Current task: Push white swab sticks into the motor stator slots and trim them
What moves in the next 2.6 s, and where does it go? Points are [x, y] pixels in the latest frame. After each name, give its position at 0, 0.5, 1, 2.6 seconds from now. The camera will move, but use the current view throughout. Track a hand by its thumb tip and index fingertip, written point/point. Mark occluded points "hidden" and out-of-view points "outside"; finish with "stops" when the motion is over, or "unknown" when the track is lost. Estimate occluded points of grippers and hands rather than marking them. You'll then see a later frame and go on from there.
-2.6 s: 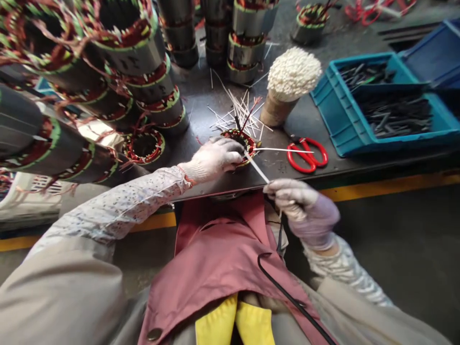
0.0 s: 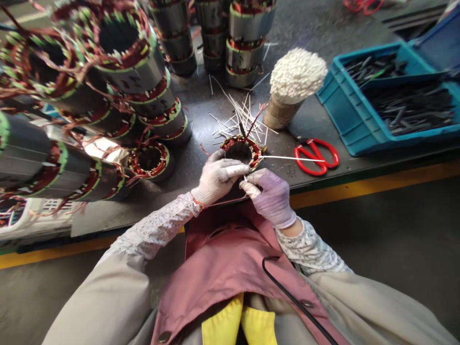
white stick: [245, 179] [246, 178] hidden [255, 169]
left hand: [243, 171]/[248, 172] [242, 172]/[249, 173] [239, 173]/[247, 173] [231, 173]/[240, 166]
right hand: [243, 180]/[246, 185] [241, 175]/[244, 177] [254, 170]/[249, 180] unknown

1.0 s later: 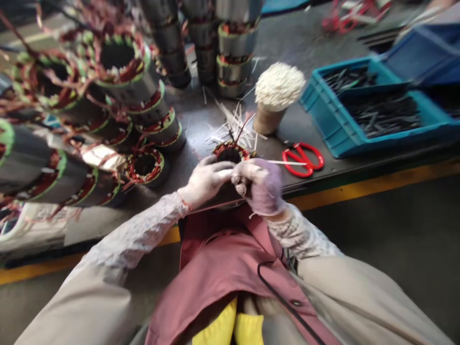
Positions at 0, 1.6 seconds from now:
left hand: [230, 176]/[237, 176] [222, 176]/[231, 169]

